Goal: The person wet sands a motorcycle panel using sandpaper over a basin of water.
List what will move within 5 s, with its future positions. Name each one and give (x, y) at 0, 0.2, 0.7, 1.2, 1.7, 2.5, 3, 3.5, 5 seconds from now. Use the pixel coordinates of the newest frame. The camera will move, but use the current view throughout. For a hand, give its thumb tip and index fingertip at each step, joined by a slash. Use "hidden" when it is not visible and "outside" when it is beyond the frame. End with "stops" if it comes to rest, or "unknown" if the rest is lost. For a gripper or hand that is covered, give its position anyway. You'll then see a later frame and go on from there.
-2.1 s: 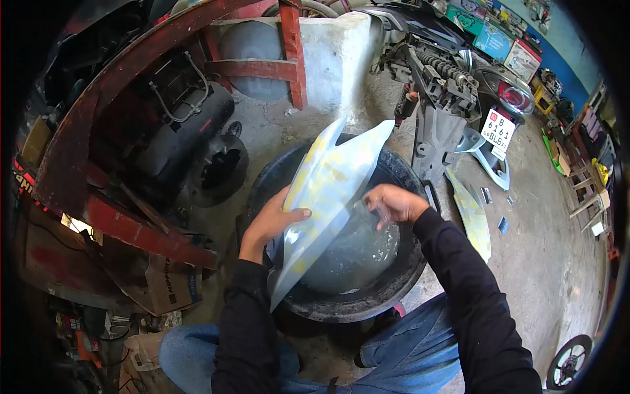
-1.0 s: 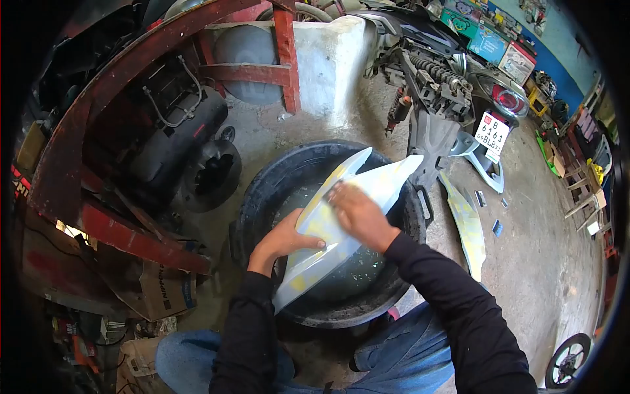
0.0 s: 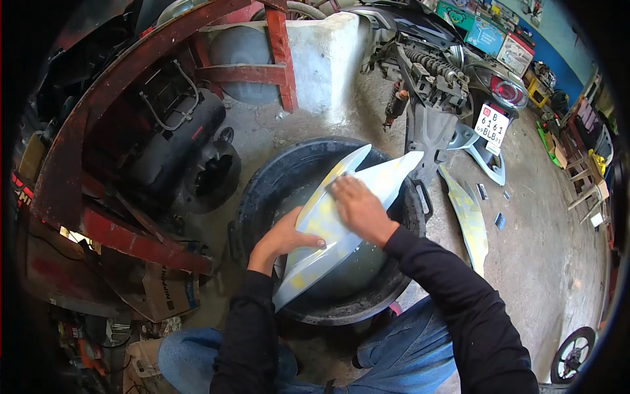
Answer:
small dark sandpaper piece: (337, 184) (333, 199) (331, 202) (345, 185) (354, 178) (349, 185) (348, 189) (351, 187) (341, 203)
left hand: (322, 244)/(315, 214) (323, 242)/(316, 212) (322, 241)/(313, 212) (332, 232)/(304, 215) (331, 231)/(300, 214) (331, 232)/(301, 215) (332, 232)/(302, 216) (333, 231)/(302, 213) (332, 232)/(310, 212)
right hand: (339, 199)/(335, 182) (335, 218)/(330, 201) (333, 220)/(330, 203) (344, 202)/(345, 182) (354, 194)/(355, 174) (343, 203)/(344, 186) (349, 198)/(353, 182) (348, 205)/(350, 187) (344, 218)/(344, 197)

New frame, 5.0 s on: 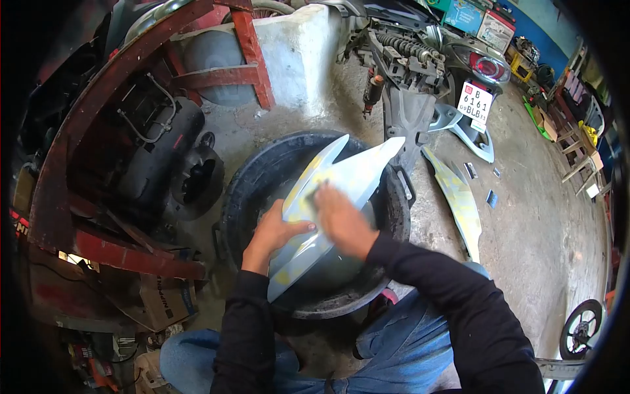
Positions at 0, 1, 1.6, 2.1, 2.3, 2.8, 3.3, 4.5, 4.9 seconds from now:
small dark sandpaper piece: (318, 196) (322, 182) (317, 195) (320, 190) (329, 173) (329, 172) (320, 178) (317, 194) (331, 175)
right hand: (322, 211)/(320, 190) (321, 198)/(322, 182) (319, 214)/(317, 193) (322, 207)/(321, 186) (327, 190)/(329, 169) (328, 184)/(329, 166) (318, 198)/(317, 177) (317, 213)/(309, 196) (331, 187)/(329, 168)

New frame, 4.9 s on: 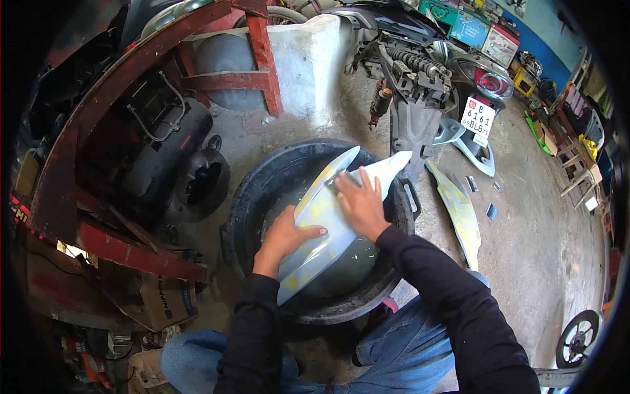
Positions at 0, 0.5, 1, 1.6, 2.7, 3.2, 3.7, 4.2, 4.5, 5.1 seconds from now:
small dark sandpaper piece: (341, 183) (330, 197) (327, 202) (342, 186) (341, 180) (339, 189) (331, 200) (334, 202) (332, 203) (345, 182)
right hand: (340, 195)/(338, 177) (327, 217)/(322, 198) (326, 220)/(318, 203) (339, 205)/(333, 189) (339, 192)/(339, 173) (338, 204)/(334, 187) (339, 207)/(333, 190) (337, 219)/(331, 202) (342, 204)/(337, 188) (343, 193)/(341, 177)

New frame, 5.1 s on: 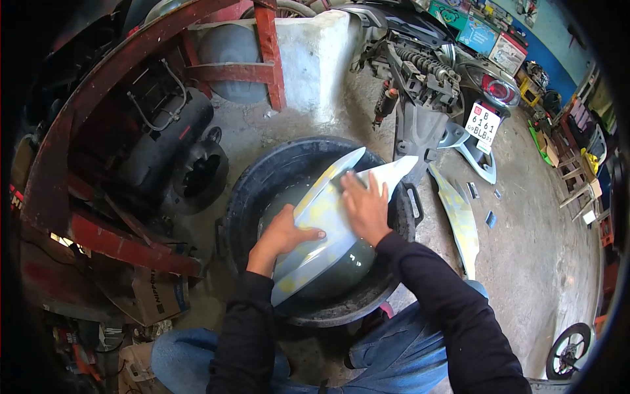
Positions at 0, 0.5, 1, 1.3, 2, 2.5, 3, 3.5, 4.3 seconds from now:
small dark sandpaper piece: (348, 182) (350, 188) (347, 192) (352, 187) (340, 207) (336, 206) (329, 205) (325, 204) (370, 171)
right hand: (345, 194)/(344, 177) (347, 202)/(344, 185) (347, 207)/(347, 189) (353, 201)/(352, 183) (342, 225)/(337, 205) (342, 219)/(340, 199) (329, 224)/(326, 203) (326, 218)/(322, 200) (370, 171)/(362, 156)

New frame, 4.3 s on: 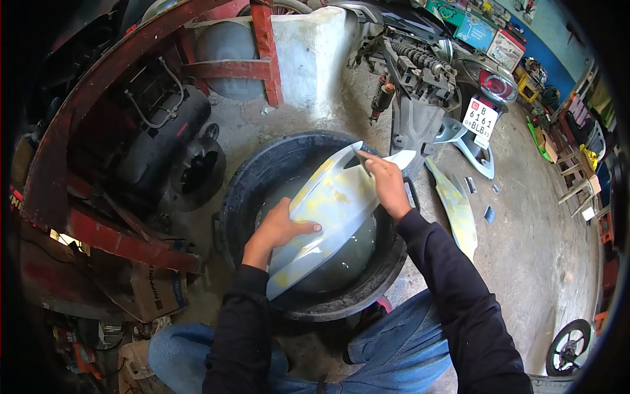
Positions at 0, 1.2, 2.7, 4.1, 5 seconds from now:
pale blue and yellow motorcycle panel: (326, 211) (309, 201) (318, 210) stops
small dark sandpaper piece: (365, 164) hidden (342, 189) (355, 176) (343, 184)
left hand: (318, 229)/(292, 206) (287, 222)/(270, 198) (304, 225)/(282, 205) (303, 225)/(295, 202) (304, 222)/(296, 197)
right hand: (365, 163)/(357, 149) (341, 200)/(333, 173) (336, 203)/(331, 186) (347, 195)/(342, 177) (337, 202)/(330, 185)

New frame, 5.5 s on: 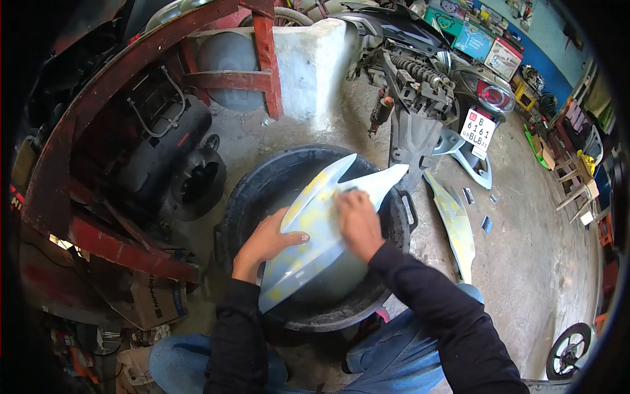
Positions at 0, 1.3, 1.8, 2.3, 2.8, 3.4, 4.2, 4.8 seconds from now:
small dark sandpaper piece: (348, 195) (334, 195) (331, 199) (327, 202) (325, 202) (335, 195) (345, 190) (325, 207)
right hand: (342, 213)/(333, 195) (329, 213)/(325, 194) (331, 218)/(325, 202) (336, 209)/(327, 198) (323, 221)/(317, 205) (332, 213)/(324, 199) (346, 202)/(339, 192) (322, 225)/(316, 212)

